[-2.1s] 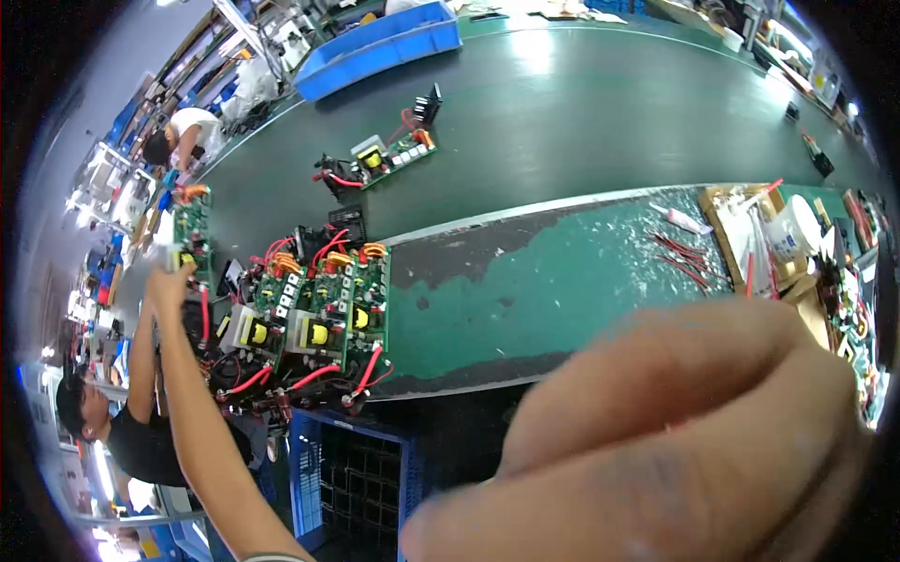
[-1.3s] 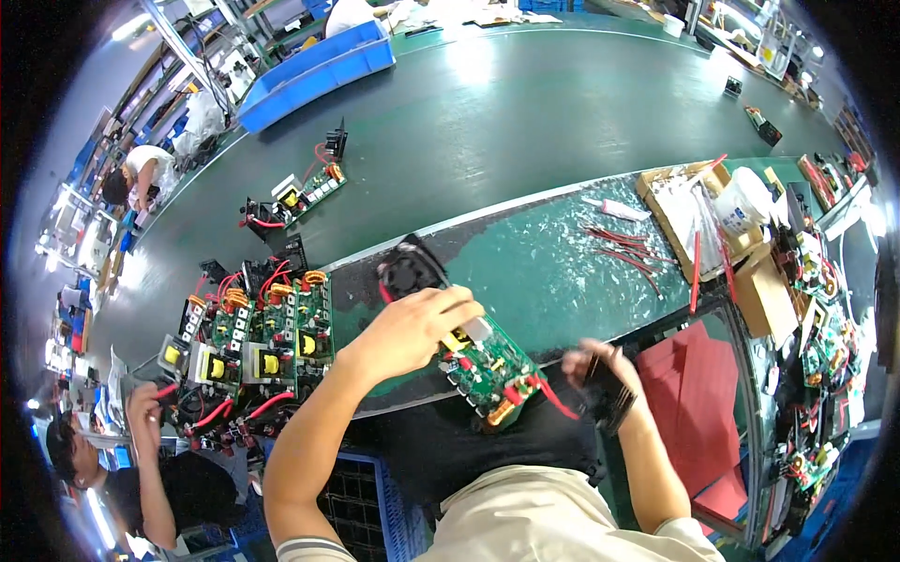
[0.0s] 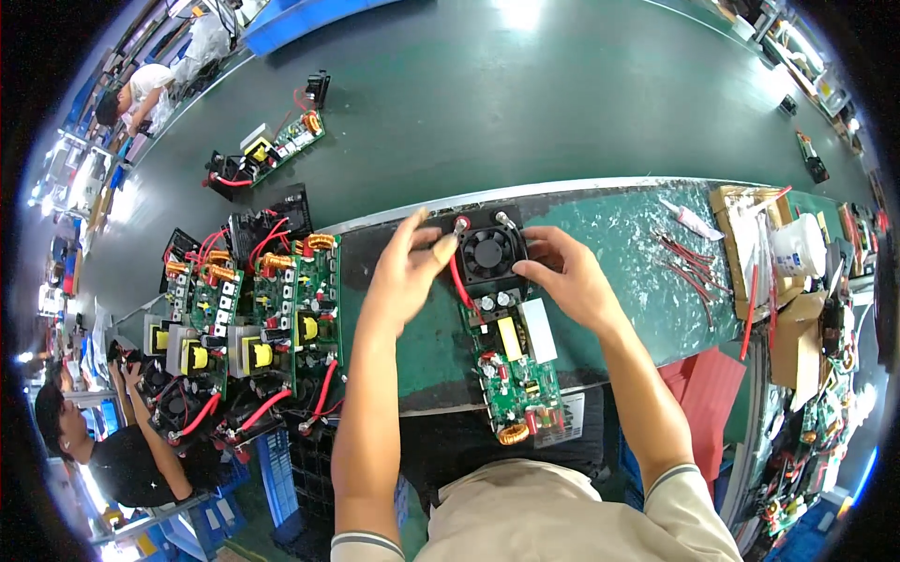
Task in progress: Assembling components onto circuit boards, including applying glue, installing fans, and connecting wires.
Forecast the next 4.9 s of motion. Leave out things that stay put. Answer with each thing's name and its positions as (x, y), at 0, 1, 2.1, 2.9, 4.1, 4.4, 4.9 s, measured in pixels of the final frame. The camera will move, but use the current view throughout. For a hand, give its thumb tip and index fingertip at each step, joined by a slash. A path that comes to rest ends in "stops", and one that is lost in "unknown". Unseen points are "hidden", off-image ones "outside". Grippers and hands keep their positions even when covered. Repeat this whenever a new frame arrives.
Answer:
left hand: (451, 243)/(427, 214) (457, 317)/(467, 301) (478, 291)/(476, 269) (504, 284)/(497, 290) (498, 314)/(483, 240) (503, 333)/(496, 276) (499, 327)/(503, 265)
right hand: (521, 266)/(523, 238) (541, 279)/(541, 250) (515, 273)/(525, 262) (524, 277)/(524, 261) (528, 278)/(521, 267) (529, 271)/(519, 267) (523, 287)/(518, 281)

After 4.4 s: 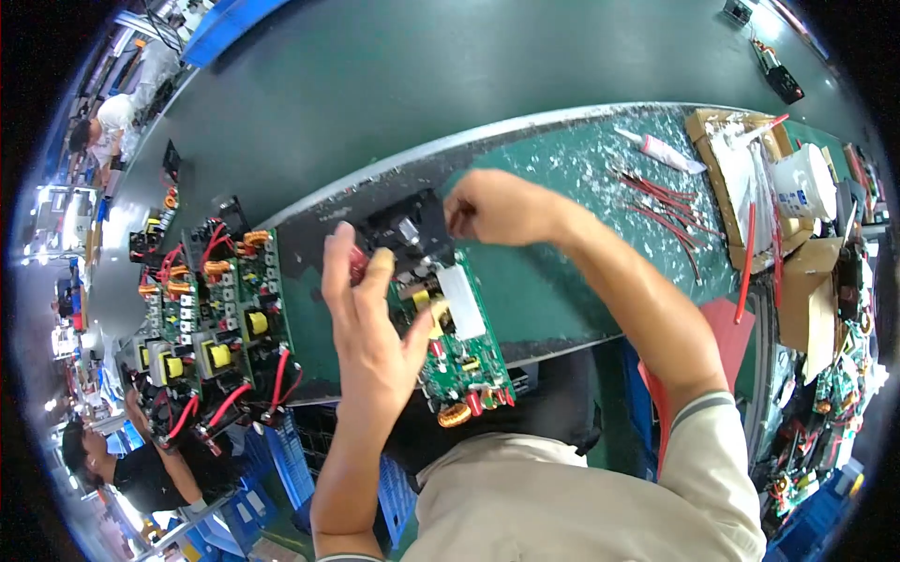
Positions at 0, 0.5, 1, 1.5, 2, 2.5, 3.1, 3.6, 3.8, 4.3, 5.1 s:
left hand: (428, 308)/(387, 251) (422, 301)/(392, 237) (414, 305)/(388, 232) (418, 316)/(383, 254) (413, 321)/(381, 267) (415, 317)/(376, 261) (418, 314)/(371, 259) (434, 290)/(441, 206) (439, 294)/(435, 218) (436, 298)/(439, 238) (429, 295)/(431, 232)
right hand: (463, 232)/(453, 230) (455, 252)/(453, 246) (462, 243)/(453, 238) (456, 247)/(449, 245) (457, 248)/(452, 245) (456, 250)/(450, 246) (450, 247)/(448, 244) (456, 246)/(457, 244) (454, 245)/(454, 245) (453, 254)/(449, 249) (436, 256)/(443, 243)

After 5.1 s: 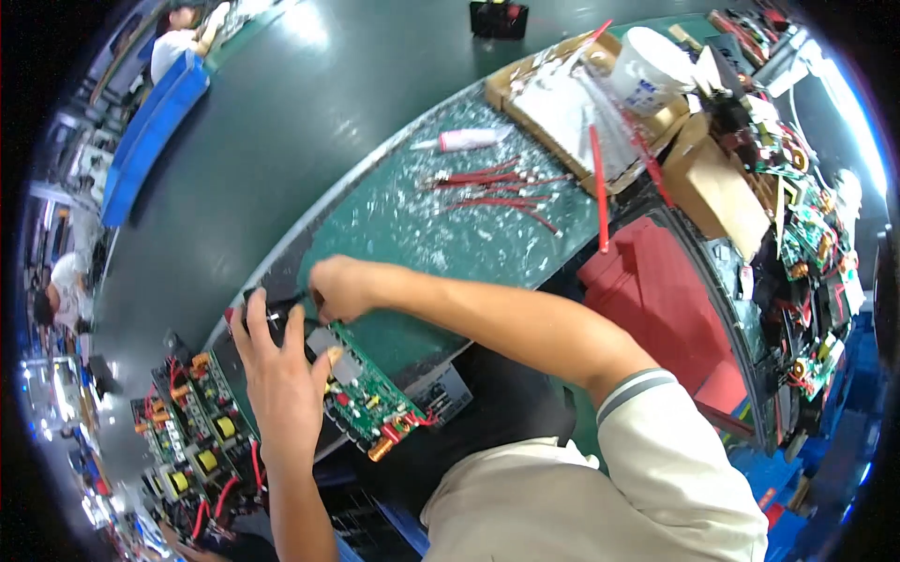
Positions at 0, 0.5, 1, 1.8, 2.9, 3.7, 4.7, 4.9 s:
green circuit board with fan and black end panels: (354, 384) (349, 389) (357, 395) (341, 369) (332, 372) (339, 374) (322, 383) (313, 392)
white and pink glue tube: (468, 138) (454, 132) (325, 296) (375, 303) (431, 202) (437, 127) stops
left hand: (317, 357)/(293, 310) (318, 347)/(273, 305) (292, 312)/(261, 281) (354, 367)/(303, 306) (288, 313)/(256, 264) (242, 350)/(213, 339) (250, 412)/(211, 411) (327, 450)/(292, 433)
right hand: (325, 323)/(329, 309) (485, 132)/(474, 120) (342, 289)/(323, 266) (381, 289)/(370, 298) (441, 175)/(431, 180) (488, 362)/(490, 361) (434, 160)/(431, 133) (474, 169)/(478, 159)

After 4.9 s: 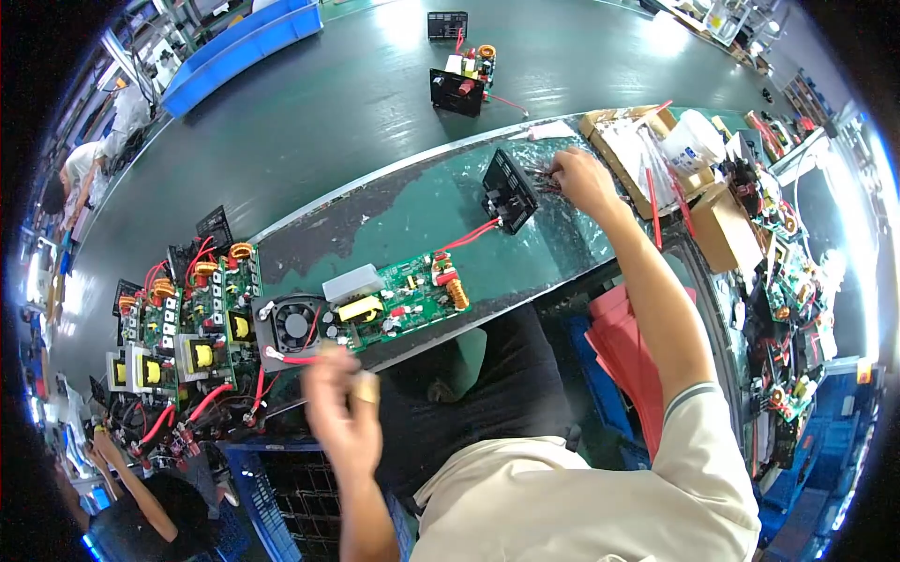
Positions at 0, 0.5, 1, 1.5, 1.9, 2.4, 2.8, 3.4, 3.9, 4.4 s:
green circuit board with fan and black end panels: (382, 301) (382, 301) (382, 301) (382, 301) (389, 299) (397, 296) (396, 294) (408, 286) (408, 286) (421, 269)
thin red and black wire with white connectors: hidden (634, 124) (478, 287) (457, 288) (425, 275) (424, 281) (421, 277) (407, 275) (418, 279) (427, 268)
left hand: (362, 376)/(327, 347) (491, 410)/(490, 383) (433, 331)/(428, 303) (388, 338)/(372, 317) (422, 351)/(399, 308) (421, 348)/(394, 302) (417, 342)/(391, 300) (408, 282)/(412, 250) (440, 289)/(436, 257) (438, 273)/(440, 256)
right hand: (557, 175)/(561, 169) (668, 100)/(657, 93) (514, 241)/(506, 242) (431, 314)/(427, 311) (408, 289)/(407, 283) (413, 291)/(405, 283) (412, 290)/(403, 282) (428, 271)/(432, 265) (445, 267)/(444, 286) (525, 152)/(546, 150)

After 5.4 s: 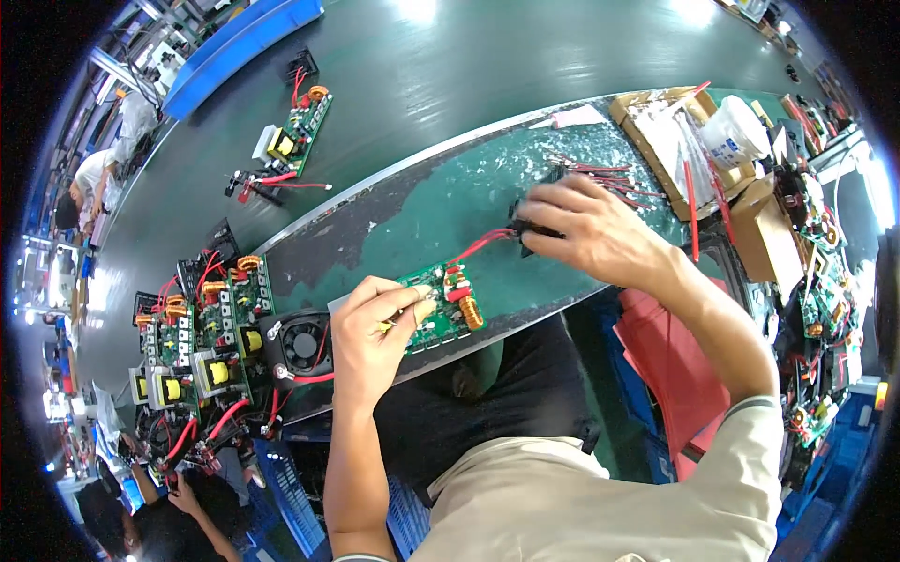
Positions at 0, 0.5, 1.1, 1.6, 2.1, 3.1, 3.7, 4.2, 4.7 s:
green circuit board with fan and black end panels: (412, 312) (415, 308) (403, 306) (405, 304) (406, 304) (397, 302) (406, 309) (401, 304) (401, 304)
thin red and black wire with white connectors: (405, 308) (415, 288) (448, 274) (449, 274) (449, 275) (428, 289) hidden hidden hidden
green circuit board with black panels and loose lead: (288, 140) (288, 140) (288, 140) (288, 140) (288, 140) (288, 140) (288, 140) (288, 140) (195, 234)
left hand: (423, 305)/(422, 289) (434, 290)/(432, 272) (463, 269)/(465, 254) (457, 272)/(464, 253) (457, 279)/(462, 255) (447, 274)/(445, 265) (458, 274)/(457, 257) (415, 242)/(402, 206) (198, 238)/(196, 217)
right hand: (554, 248)/(532, 236) (540, 211)/(520, 203) (536, 207)/(545, 192) (531, 239)/(523, 232) (484, 264)/(474, 238) (477, 281)/(477, 216) (502, 252)/(498, 225) (562, 246)/(558, 244) (502, 276)/(508, 258)

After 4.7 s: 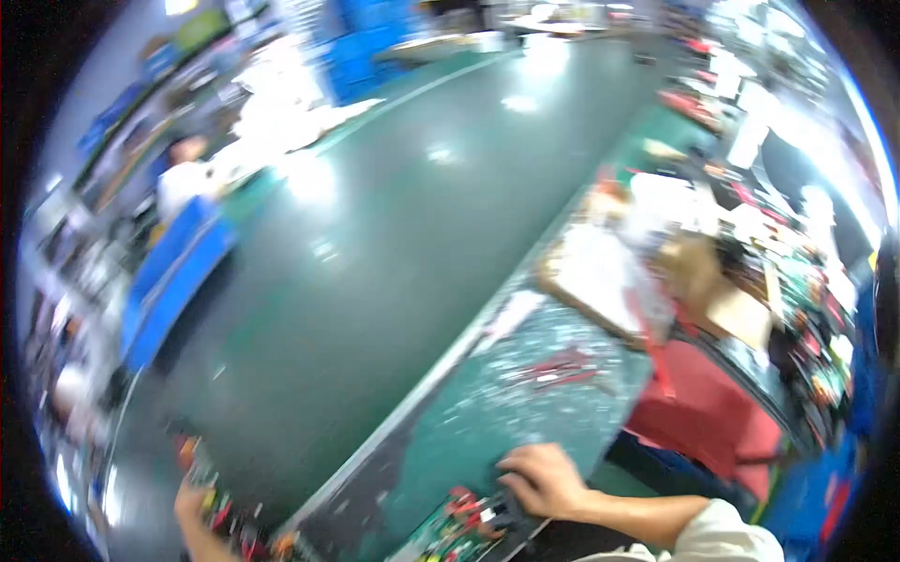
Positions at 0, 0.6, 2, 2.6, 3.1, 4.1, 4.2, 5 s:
thin red and black wire with white connectors: hidden hidden (486, 514) (457, 487) (449, 487) (439, 500) stops
green circuit board with black panels and loose lead: (208, 489) (305, 240) (419, 372) stops
left hand: (210, 487)/(199, 465) (304, 256)/(273, 202) (484, 523)/(483, 513) (454, 502)/(453, 491) (448, 500)/(446, 488) (472, 555)/(412, 524) (473, 550)/(415, 523) (471, 540)/(413, 518)
right hand: (506, 482)/(506, 466) (516, 483)/(511, 463) (505, 517)/(499, 508) (474, 481)/(474, 457) (473, 481)/(471, 466) (513, 522)/(504, 493) (497, 532)/(464, 498) (488, 533)/(469, 504)

